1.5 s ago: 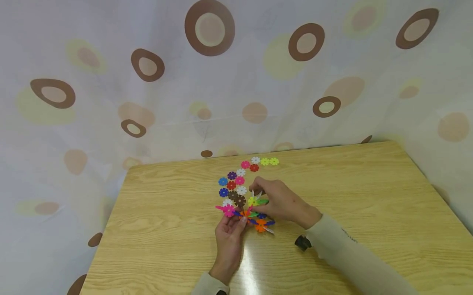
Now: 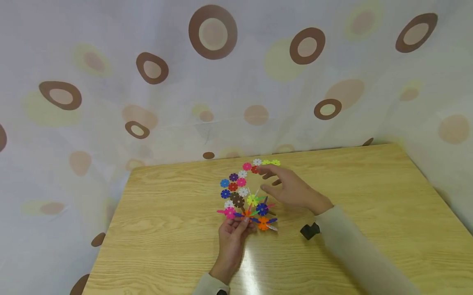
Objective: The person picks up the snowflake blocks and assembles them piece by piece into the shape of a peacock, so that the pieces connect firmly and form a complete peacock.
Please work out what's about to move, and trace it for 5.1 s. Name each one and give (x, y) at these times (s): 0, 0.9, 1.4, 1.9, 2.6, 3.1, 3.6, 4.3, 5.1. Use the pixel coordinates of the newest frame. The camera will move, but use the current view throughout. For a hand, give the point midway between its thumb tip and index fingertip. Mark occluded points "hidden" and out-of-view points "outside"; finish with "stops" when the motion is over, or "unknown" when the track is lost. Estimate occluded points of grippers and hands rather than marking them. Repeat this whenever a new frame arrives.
yellow snowflake block: (276, 163) (278, 171) (273, 174) (256, 190) (252, 197) (253, 202) hidden hidden (252, 193)
right hand: (263, 178) (280, 170) (278, 172) (261, 185) (257, 193) (257, 196) (253, 197) (254, 192) (263, 171)

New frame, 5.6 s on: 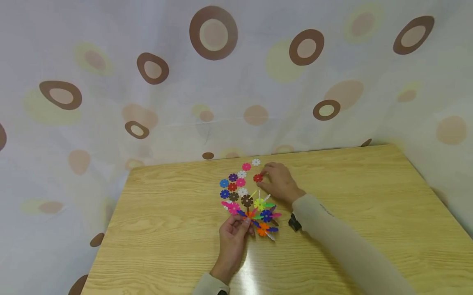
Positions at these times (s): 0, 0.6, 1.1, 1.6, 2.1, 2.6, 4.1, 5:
red snowflake block: (258, 178) (255, 182) (259, 183) (260, 183) (250, 189) (251, 194) stops
yellow snowflake block: (265, 164) (265, 164) (265, 164) hidden hidden hidden (266, 171) (251, 177)
right hand: (264, 179) (255, 183) (259, 184) (262, 180) (254, 184) (255, 189) (268, 169) (257, 173)

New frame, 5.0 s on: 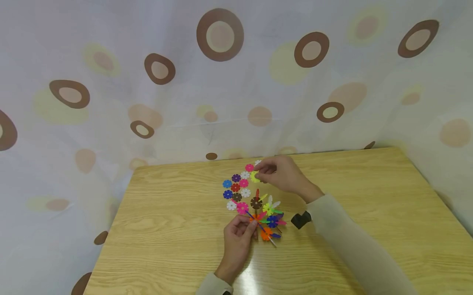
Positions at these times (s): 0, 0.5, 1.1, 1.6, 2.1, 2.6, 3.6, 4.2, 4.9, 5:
red snowflake block: (257, 193) hidden hidden hidden hidden (257, 192) (261, 194) (265, 195) stops
yellow snowflake block: (255, 177) (255, 193) hidden hidden hidden hidden (253, 195) (257, 195) stops
white snowflake block: (258, 163) (258, 163) (258, 163) (258, 163) (258, 163) (258, 163) (258, 163) (264, 172) stops
right hand: (261, 174) (256, 188) (255, 193) (255, 192) (256, 192) (257, 178) (264, 169) (269, 173) stops

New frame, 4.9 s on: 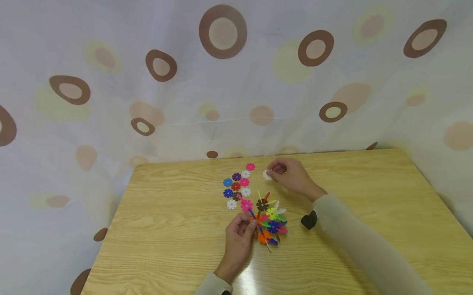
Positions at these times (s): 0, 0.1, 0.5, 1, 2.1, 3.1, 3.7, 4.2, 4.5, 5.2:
white snowflake block: (268, 175) (265, 175) (250, 193) (246, 198) hidden hidden hidden hidden hidden (241, 194)
right hand: (271, 172) (268, 172) (254, 188) (250, 192) (249, 192) (249, 195) (252, 195) (254, 196) (251, 194) (254, 185)

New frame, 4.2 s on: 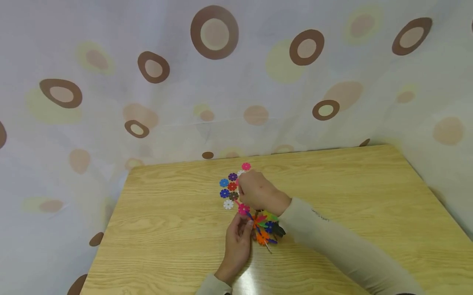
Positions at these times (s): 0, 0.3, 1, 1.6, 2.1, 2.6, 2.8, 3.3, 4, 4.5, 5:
multicolored snowflake block assembly: (261, 222) (259, 222) (256, 216) (251, 210) (263, 220) (267, 222) stops
red snowflake block: hidden hidden hidden (240, 192) (247, 207) (251, 213) stops
white snowflake block: hidden hidden (237, 194) (238, 208) (239, 220) (245, 225) hidden hidden hidden hidden hidden
left hand: (258, 218) (257, 217) (255, 215) (253, 216) (267, 226) (272, 234) (273, 240) (231, 208) (233, 198) (233, 197) (234, 201)
right hand: (250, 195) (247, 194) (249, 184) (275, 195) (279, 205) (282, 208) (287, 206) (296, 205) (297, 206) (276, 178) (250, 189)

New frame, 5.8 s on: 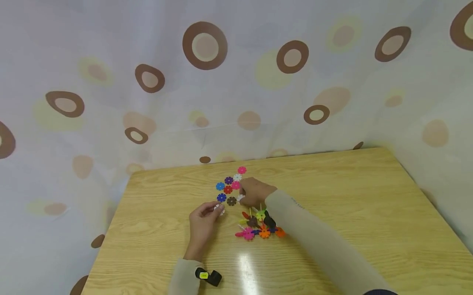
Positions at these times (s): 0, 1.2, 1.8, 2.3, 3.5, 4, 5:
white snowflake block: (220, 210) (232, 210) (221, 203) (220, 203) (223, 206) (223, 205) (248, 202)
white snowflake block: (241, 197) (235, 207) (220, 196) (218, 197) (219, 198) (219, 199) (250, 194)
brown snowflake block: (231, 201) (231, 201) (229, 203) (228, 205) (231, 206) (229, 206) (255, 204)
left hand: (228, 202) (237, 206) (225, 201) (225, 201) (227, 204) (227, 205) (224, 195)
right hand: (246, 198) (241, 201) (236, 200) (237, 205) (238, 207) (238, 209) (256, 201)

